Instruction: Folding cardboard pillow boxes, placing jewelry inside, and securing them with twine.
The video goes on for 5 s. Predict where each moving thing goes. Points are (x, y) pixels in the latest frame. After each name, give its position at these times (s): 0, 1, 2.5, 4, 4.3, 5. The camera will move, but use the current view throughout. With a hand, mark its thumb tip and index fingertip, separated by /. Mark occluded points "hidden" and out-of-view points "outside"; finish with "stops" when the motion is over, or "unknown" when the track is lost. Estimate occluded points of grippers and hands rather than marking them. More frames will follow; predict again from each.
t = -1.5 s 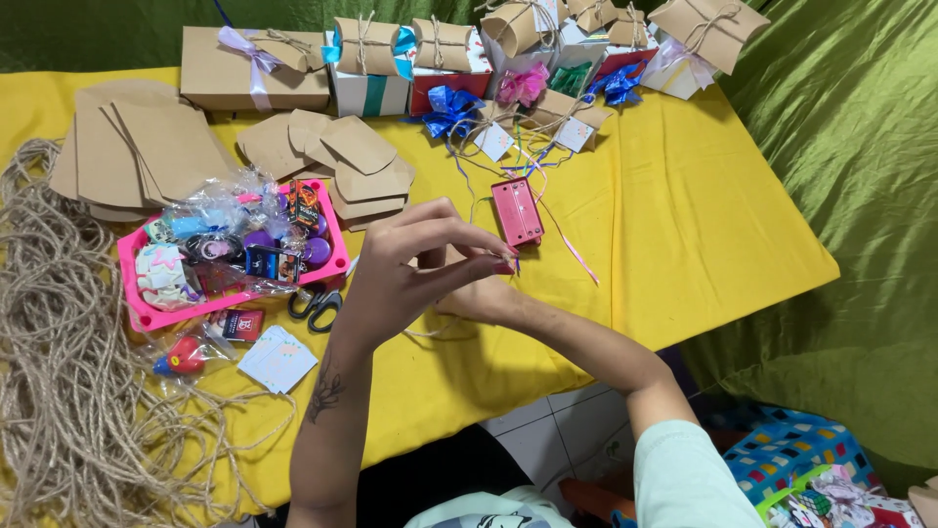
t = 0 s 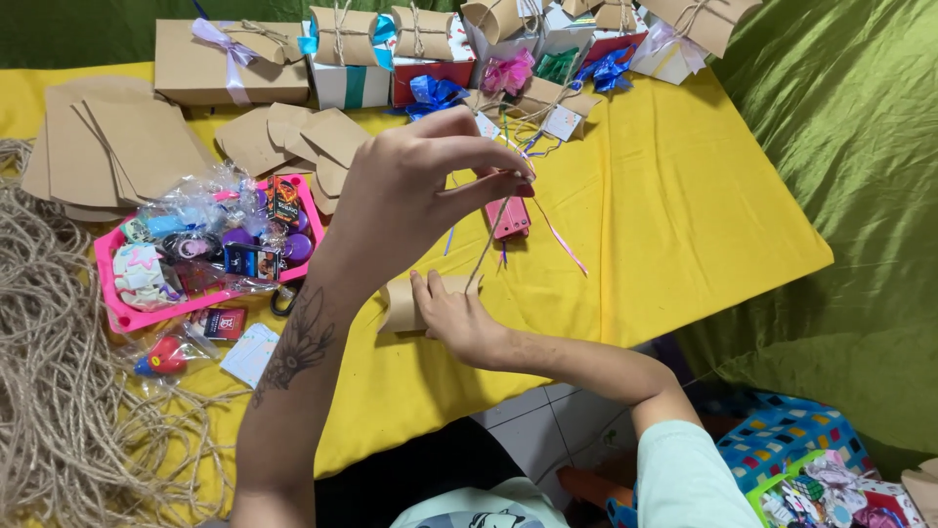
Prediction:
kraft cardboard pillow box: (422, 304) (430, 253) (402, 292) (410, 277) (410, 277) (396, 254)
length of jute twine: (487, 249) (406, 327) (484, 209) (409, 219) (485, 230) (472, 216)
left hand: (523, 184)/(520, 177) (433, 214)/(440, 207) (550, 81)/(540, 81) (459, 114)/(480, 95) (381, 165)/(376, 148) (206, 167)/(202, 171)
right hand: (431, 332)/(416, 271) (413, 255)/(433, 203) (409, 321)/(382, 271) (515, 149)/(497, 165) (545, 141)/(520, 146) (621, 84)/(600, 75)

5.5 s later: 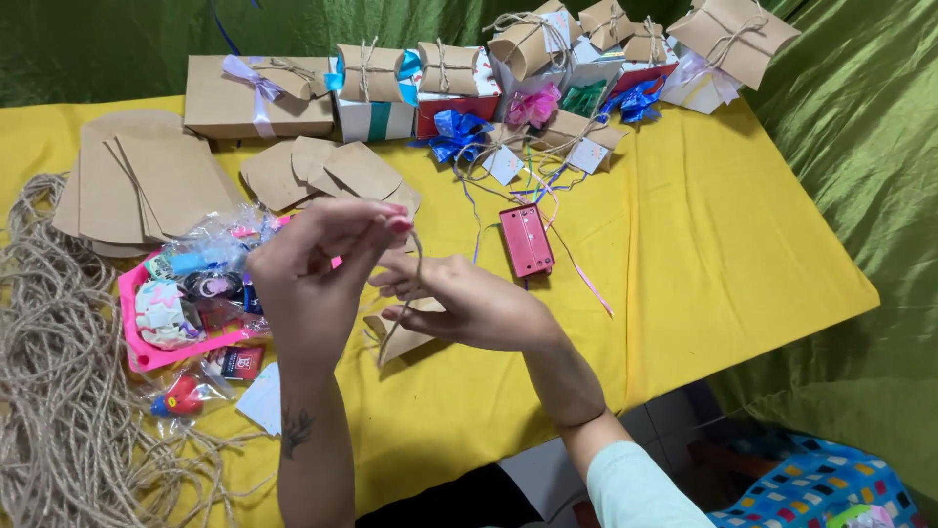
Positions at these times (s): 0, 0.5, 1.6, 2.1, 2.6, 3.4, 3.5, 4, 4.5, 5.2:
kraft cardboard pillow box: (412, 327) (412, 327) (412, 327) (434, 316) (431, 297) (447, 311) (439, 307) (432, 306) (432, 306) (440, 310)
length of jute twine: (413, 286) (416, 258) (440, 246) (432, 304) (426, 292) (428, 312) (431, 309) (428, 302) (428, 289) (434, 296)
left hand: (391, 220)/(383, 213) (431, 242)/(398, 186) (401, 257)/(394, 258) (287, 388)/(279, 387) (297, 401)/(291, 393) (434, 355)/(415, 284) (420, 351)/(412, 284) (388, 320)/(397, 294) (376, 323)/(384, 304) (369, 322)/(380, 307)
right hand: (393, 325)/(365, 263) (426, 221)/(414, 227) (477, 213)/(476, 234) (545, 228)/(567, 235) (547, 195)/(572, 201) (455, 302)/(434, 242) (457, 324)/(434, 269) (460, 297)/(454, 271) (469, 286)/(463, 253) (495, 267)/(485, 262)

